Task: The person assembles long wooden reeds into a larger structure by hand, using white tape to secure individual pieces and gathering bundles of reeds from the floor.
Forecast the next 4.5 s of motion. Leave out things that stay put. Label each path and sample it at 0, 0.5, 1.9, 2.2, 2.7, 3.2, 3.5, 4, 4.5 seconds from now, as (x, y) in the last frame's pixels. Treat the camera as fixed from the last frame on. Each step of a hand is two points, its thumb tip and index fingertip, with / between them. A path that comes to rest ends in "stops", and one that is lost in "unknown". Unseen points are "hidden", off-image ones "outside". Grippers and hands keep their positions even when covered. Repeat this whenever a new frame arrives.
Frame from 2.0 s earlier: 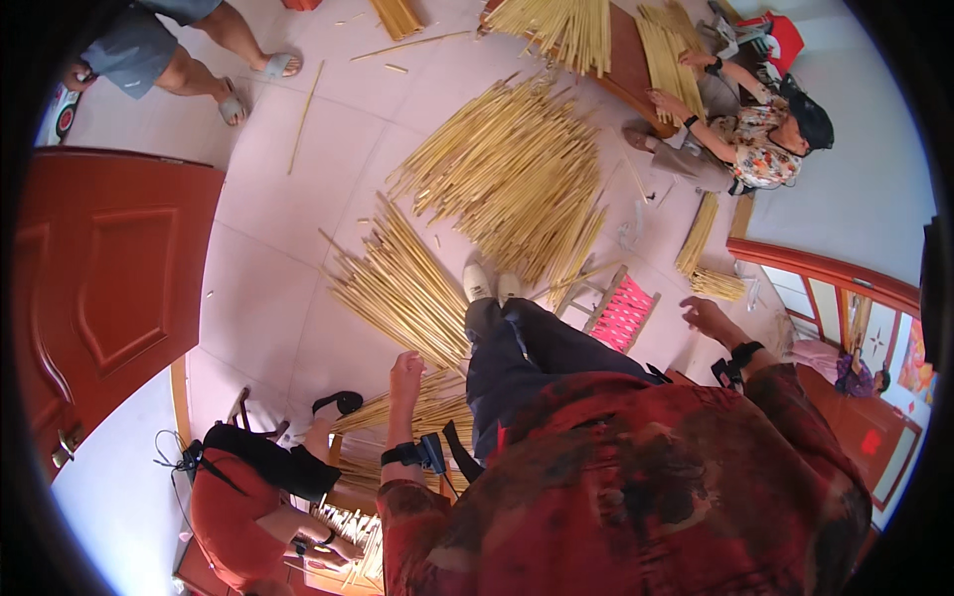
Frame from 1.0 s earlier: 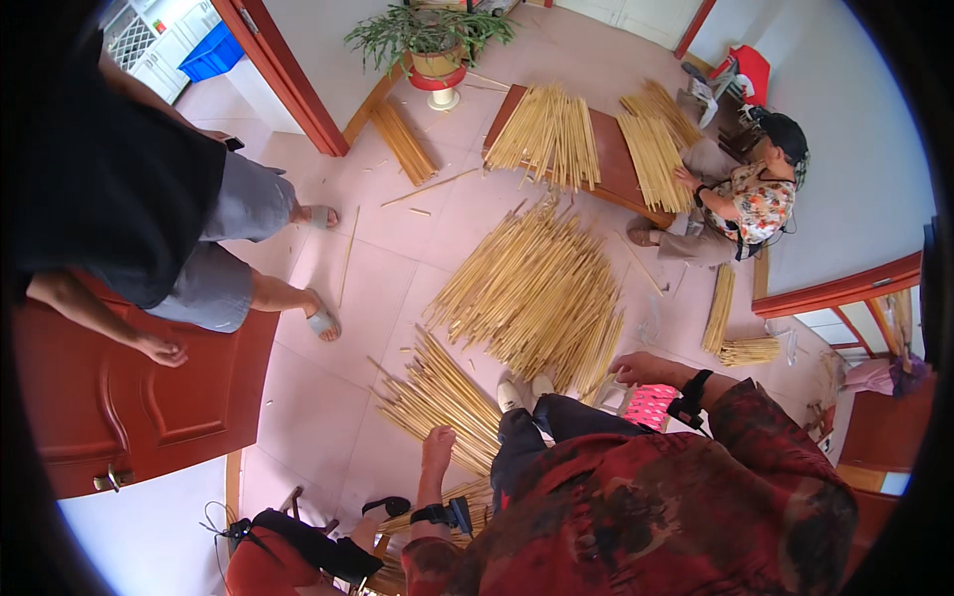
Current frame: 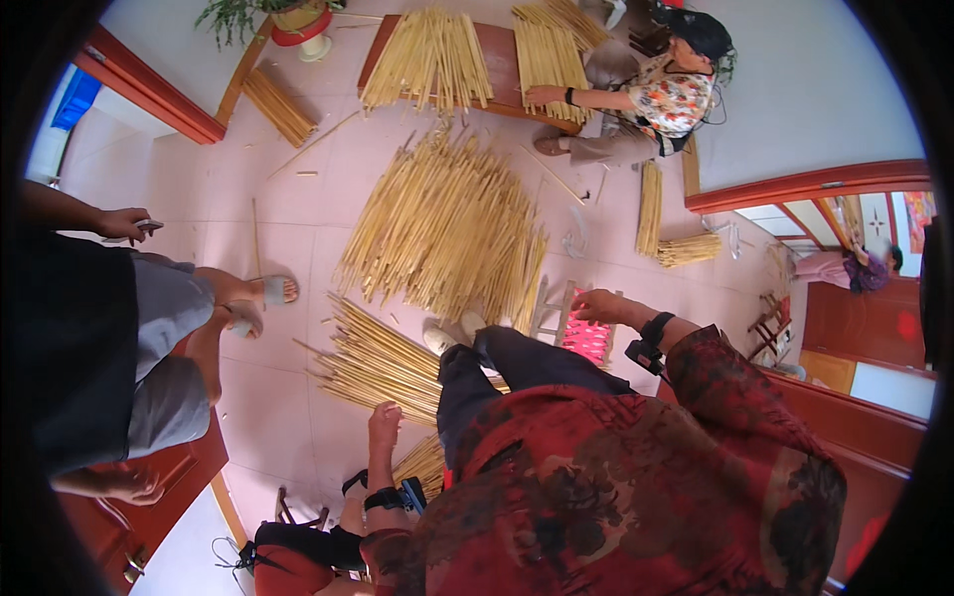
left hand: (401, 410)/(398, 405) (399, 393)/(396, 389) (480, 282)/(473, 277) (500, 294)/(491, 293) (506, 257)/(501, 258) (495, 240)/(491, 234) (483, 238)/(483, 235) (478, 332)/(456, 322) (416, 426)/(408, 422)
right hand: (578, 317)/(574, 311) (562, 275)/(556, 272) (496, 274)/(494, 278) (478, 241)/(475, 245) (485, 231)/(482, 235) (506, 240)/(499, 241) (499, 218)/(495, 219) (560, 155)/(549, 150) (615, 242)/(615, 245)

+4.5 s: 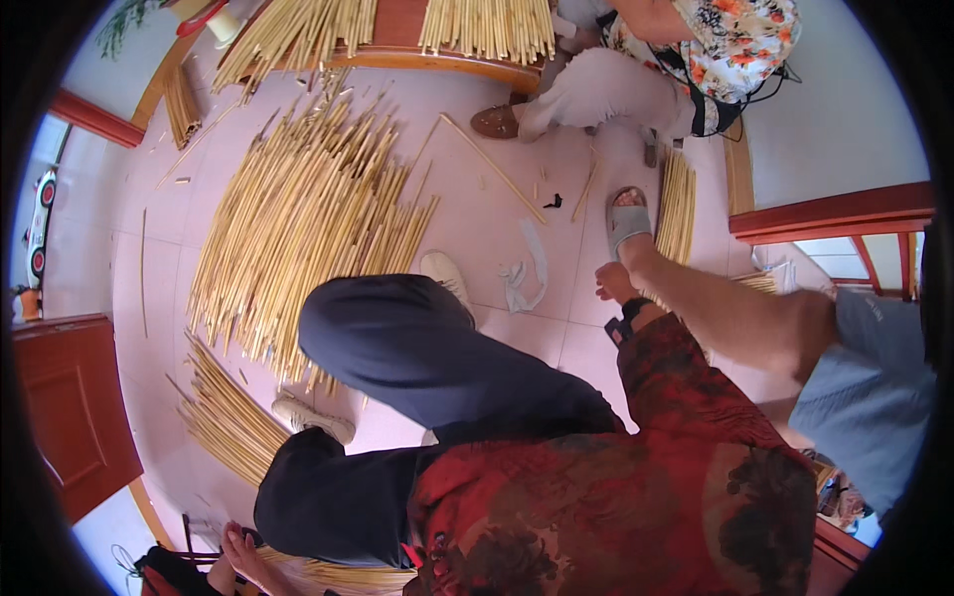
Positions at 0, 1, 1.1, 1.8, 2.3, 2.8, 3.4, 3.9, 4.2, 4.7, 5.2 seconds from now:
white tape strip: (526, 271) (297, 179) (215, 228) (253, 588) (322, 586) (279, 541) (233, 385) (240, 333) (271, 248) (255, 399) (308, 401)
left hand: (227, 535)/(226, 524) (235, 495)/(228, 478) (237, 488)/(225, 468) (305, 583)/(309, 574) (374, 582)/(373, 577) (328, 562)/(329, 552) (360, 513)/(360, 507) (412, 493)/(414, 488) (416, 494)/(420, 489) (407, 503)/(408, 498) (413, 510)/(415, 505)
right hand: (589, 276)/(589, 280) (342, 123)/(333, 136) (275, 126)/(265, 143) (70, 222)/(77, 221) (166, 354)/(169, 350) (128, 274)/(123, 267) (150, 228)/(145, 230) (169, 162)/(165, 158) (184, 84)/(182, 83) (236, 330)/(236, 324) (299, 338)/(299, 332)

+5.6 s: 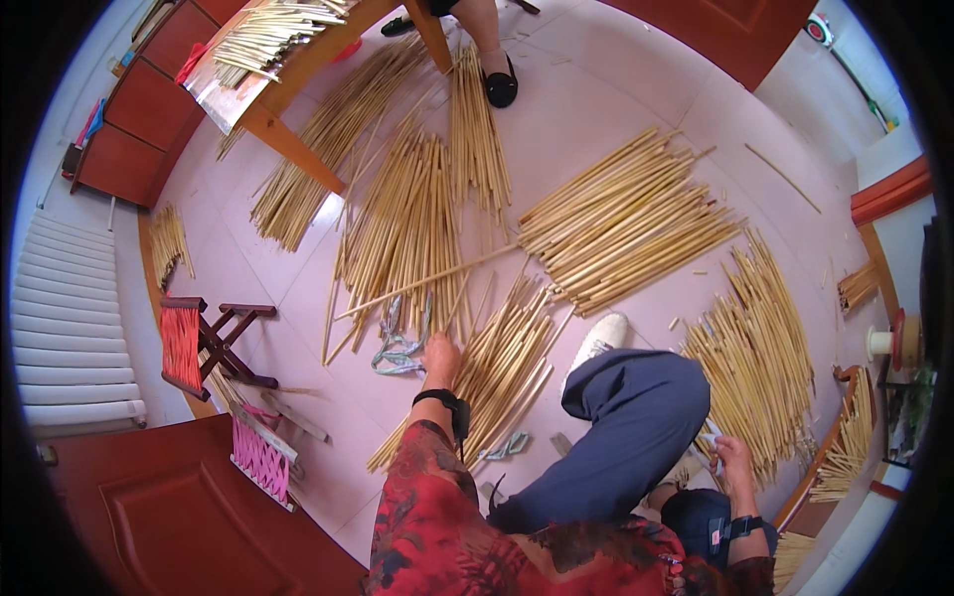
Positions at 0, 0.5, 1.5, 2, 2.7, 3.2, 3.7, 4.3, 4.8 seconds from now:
white tape strip: (710, 437) (707, 455) hidden hidden (715, 431) (708, 421) (712, 413) (844, 333) (761, 377)
fanned bundle of reeds: (402, 226) (402, 226) (402, 226) (402, 226) (407, 216) (403, 214) (400, 247) stops
left hand: (451, 345)/(446, 340) (457, 347)/(454, 346) (422, 294)/(421, 291) (404, 276)/(397, 267) (447, 301)/(420, 290) (405, 301)/(399, 298) (486, 332)/(480, 326) (802, 401)/(799, 397) (736, 308)/(749, 312)
right hand: (719, 447)/(716, 441) (714, 438)/(709, 435) (712, 442)/(707, 438) (712, 444)/(708, 439) (706, 449)/(703, 445) (711, 436)/(705, 439) (729, 410)/(726, 401) (867, 373)/(874, 339) (841, 429)/(847, 410)

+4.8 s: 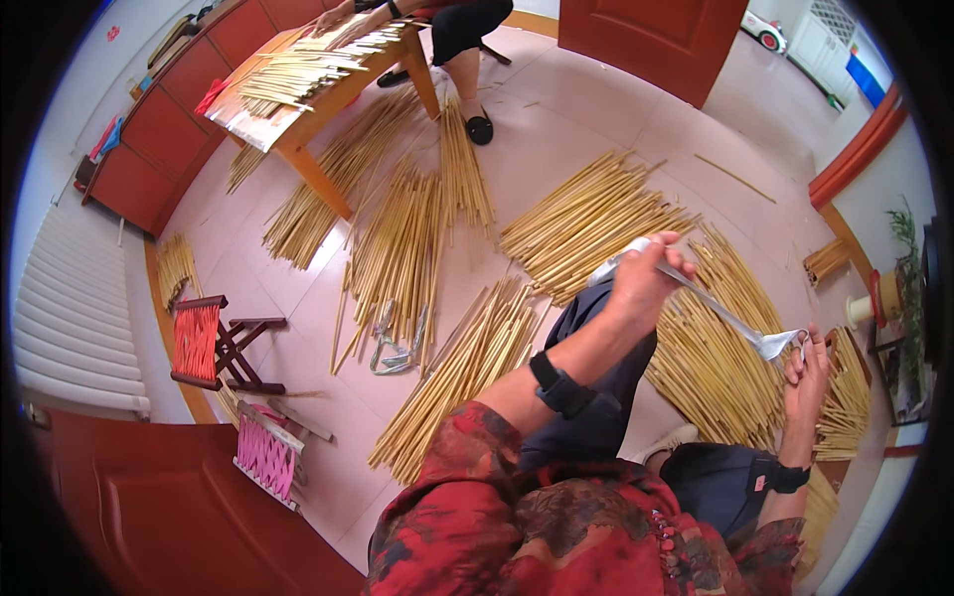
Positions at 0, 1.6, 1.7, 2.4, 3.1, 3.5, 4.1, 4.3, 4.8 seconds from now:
white tape strip: (708, 301) (613, 311) (613, 314) (667, 299) (638, 321) (664, 317) (635, 265) (613, 276) (619, 279)
left hand: (660, 235)/(674, 239) (413, 234)/(413, 239) (414, 232)/(416, 237) (532, 197)/(543, 209) (581, 219)/(585, 227) (655, 265)/(654, 279) (551, 149)/(557, 153) (532, 158)/(537, 162) (565, 164)/(567, 167)
right hand: (809, 342)/(811, 326) (807, 369)/(810, 356) (804, 365)/(806, 353) (783, 328)/(780, 319) (721, 357)/(717, 353) (677, 339)/(682, 323) (673, 350)/(673, 348) (661, 366)/(657, 366) (642, 384)/(634, 382)

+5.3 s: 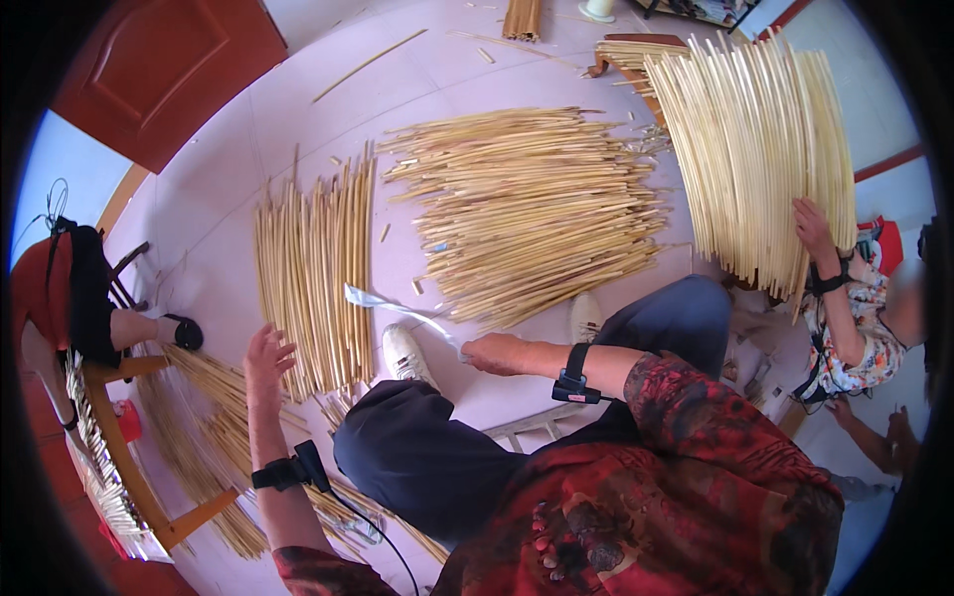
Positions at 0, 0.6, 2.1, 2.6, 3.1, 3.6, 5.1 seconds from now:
white tape strip: (405, 311) (331, 273) (428, 321) stops
left hand: (261, 338)/(257, 327) (332, 337)/(340, 334) (394, 276)/(400, 270) (473, 229)/(481, 228) (467, 208)/(475, 205) (482, 211)/(490, 211) (451, 202)/(460, 202)
right hand: (471, 362)/(473, 360) (356, 240)/(347, 239) (558, 299)/(553, 294) (571, 322)/(567, 315) (565, 308)/(562, 305) (557, 302)/(554, 299) (553, 327)/(547, 325)

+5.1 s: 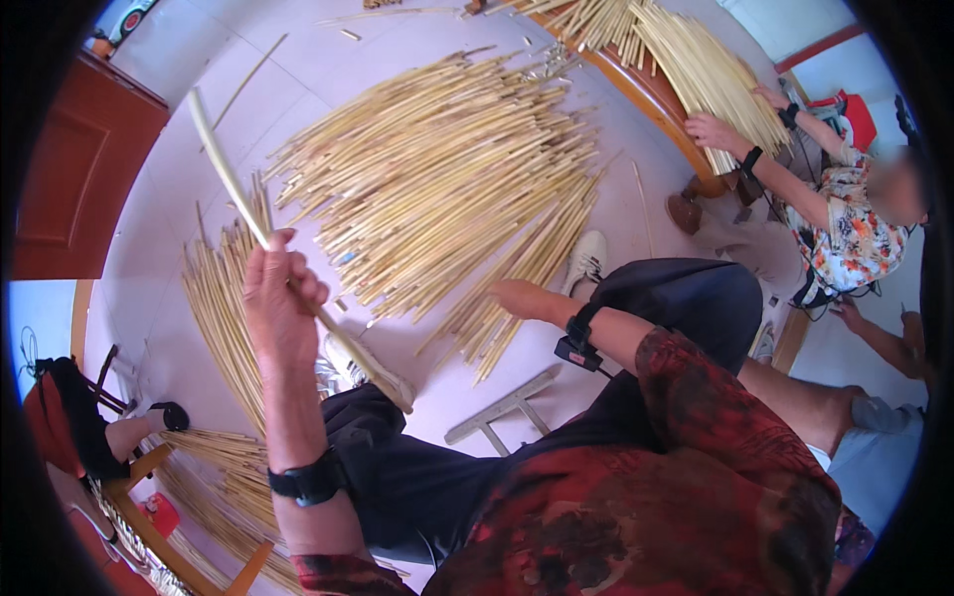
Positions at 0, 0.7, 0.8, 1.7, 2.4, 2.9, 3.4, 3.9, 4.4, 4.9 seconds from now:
blunt-tipped yellowish reed: (291, 276) (302, 252) (314, 255) (347, 256) (382, 301) (364, 290) (331, 277) (333, 265) (325, 283) (392, 284)
long pale pointed reed: hidden hidden hidden (506, 253) (413, 251) (373, 310) (347, 267) (341, 259) (327, 265) (405, 271)
golden yellow reed: hidden hidden hidden hidden hidden hidden hidden (512, 291) (505, 166) (431, 201)
left hand: (279, 240)/(295, 232) (292, 226)/(312, 218) (302, 227)/(322, 219) (341, 221)/(364, 224) (360, 257)/(388, 252) (371, 242)/(373, 228) (340, 230)/(357, 232) (335, 227)/(356, 228) (324, 232)/(346, 233) (411, 257)/(430, 253)
right hand: (490, 301)/(485, 300) (528, 274)/(524, 272) (528, 269)/(523, 268) (503, 267)/(493, 266) (419, 269)/(414, 260) (420, 230)/(404, 207) (517, 315)/(517, 314) (505, 306)/(506, 306) (500, 164)/(497, 153) (433, 154)/(423, 159)

